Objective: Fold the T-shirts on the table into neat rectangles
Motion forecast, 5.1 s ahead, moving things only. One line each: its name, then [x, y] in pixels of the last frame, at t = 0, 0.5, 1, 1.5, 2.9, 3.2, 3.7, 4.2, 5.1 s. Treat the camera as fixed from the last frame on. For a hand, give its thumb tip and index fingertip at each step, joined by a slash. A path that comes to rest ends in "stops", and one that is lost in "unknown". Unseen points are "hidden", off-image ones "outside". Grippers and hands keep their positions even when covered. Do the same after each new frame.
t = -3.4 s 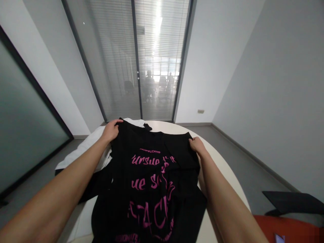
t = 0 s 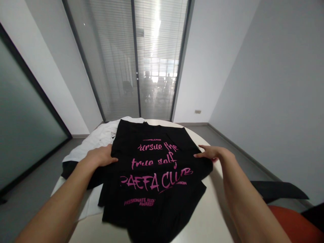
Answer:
left hand: [116, 159]/[112, 150] [119, 143]/[113, 143] [121, 138]/[116, 136] [121, 136]/[117, 136] [146, 131]/[149, 130] [146, 129]/[146, 130] [148, 132]/[148, 129] [136, 132]/[135, 126] [134, 136]/[139, 132]
right hand: [195, 157]/[199, 145] [159, 159]/[157, 146] [145, 181]/[140, 159] [148, 171]/[144, 157] [160, 132]/[158, 132] [159, 130]/[158, 130] [158, 131]/[161, 126] [148, 136]/[153, 133] [144, 145]/[145, 138]

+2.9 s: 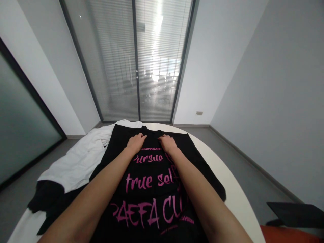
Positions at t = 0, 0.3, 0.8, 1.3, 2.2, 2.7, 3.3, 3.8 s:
black T-shirt with pink lettering: [151, 189] [151, 187] [149, 186] [149, 189] [152, 192] [155, 192] stops
left hand: [144, 140]/[148, 137] [144, 137]/[145, 138] [146, 141]/[146, 137] [132, 142]/[131, 134] [129, 149]/[135, 143] [143, 158]/[148, 155] [143, 162]/[143, 159] [144, 168]/[147, 164]
right hand: [161, 140]/[158, 140] [159, 138]/[159, 138] [159, 139]/[162, 133] [146, 148]/[152, 143] [140, 161]/[143, 150] [150, 153]/[147, 145] [149, 156]/[144, 148] [149, 159]/[145, 151]

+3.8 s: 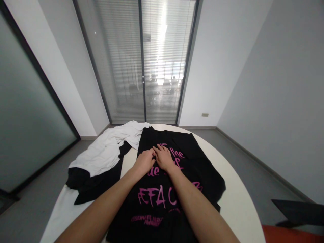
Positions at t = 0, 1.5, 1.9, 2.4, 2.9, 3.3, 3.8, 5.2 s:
right hand: [156, 153]/[153, 147] [152, 140]/[149, 134] [147, 132]/[143, 130] [145, 133]/[145, 128] [152, 134]/[154, 135] [155, 130]/[158, 133] [157, 133]/[158, 133] [194, 144]/[198, 145]

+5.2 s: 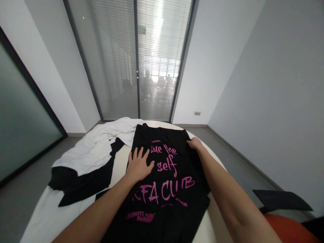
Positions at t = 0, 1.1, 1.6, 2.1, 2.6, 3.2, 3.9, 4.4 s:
right hand: [188, 141]/[191, 141] [170, 138]/[167, 130] [159, 149]/[156, 138] [158, 147]/[163, 141] [158, 146]/[161, 144] [161, 148]/[163, 145] [158, 140]/[162, 138] [155, 140]/[157, 138]

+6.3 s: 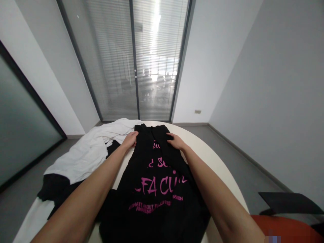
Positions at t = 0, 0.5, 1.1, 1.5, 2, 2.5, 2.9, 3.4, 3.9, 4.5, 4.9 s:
black T-shirt with pink lettering: [155, 175] [155, 174] [155, 173] [156, 176] [156, 185] [156, 187] [154, 189] [154, 190] [155, 186] stops
left hand: [139, 132]/[140, 133] [140, 134]/[141, 133] [143, 134]/[142, 127] [141, 153]/[137, 151] [134, 168]/[131, 166] [127, 195]/[130, 178] [128, 199]/[132, 187] [137, 180]/[135, 182] [130, 165]/[127, 158] [138, 173]/[135, 163] [141, 179]/[141, 162]
right hand: [169, 141]/[167, 133] [167, 136]/[166, 132] [165, 138]/[166, 132] [164, 146]/[165, 144] [137, 200]/[144, 187] [142, 198]/[144, 196] [138, 205]/[145, 198] [143, 205]/[133, 206] [151, 215]/[144, 213] [143, 174]/[151, 176] [152, 171]/[152, 168]

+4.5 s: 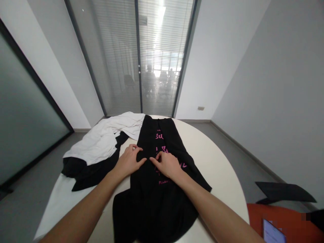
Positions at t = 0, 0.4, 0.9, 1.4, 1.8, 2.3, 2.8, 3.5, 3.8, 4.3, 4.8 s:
left hand: [145, 158]/[143, 151] [149, 163]/[148, 150] [151, 166]/[154, 153] [154, 166]/[160, 157] [159, 160]/[161, 160] [161, 157]/[163, 158] [161, 157]/[164, 152] [167, 149]/[168, 142] [169, 143]/[171, 139] [168, 148]/[167, 141] [166, 146]/[166, 139]
right hand: [151, 158]/[157, 161] [158, 157]/[158, 155] [172, 152]/[173, 147] [176, 156]/[175, 151] [177, 155]/[177, 151] [174, 153]/[177, 151] [172, 155]/[175, 154] [173, 151]/[173, 149] [171, 155]/[172, 152] [185, 165]/[184, 161] [185, 177]/[179, 162]

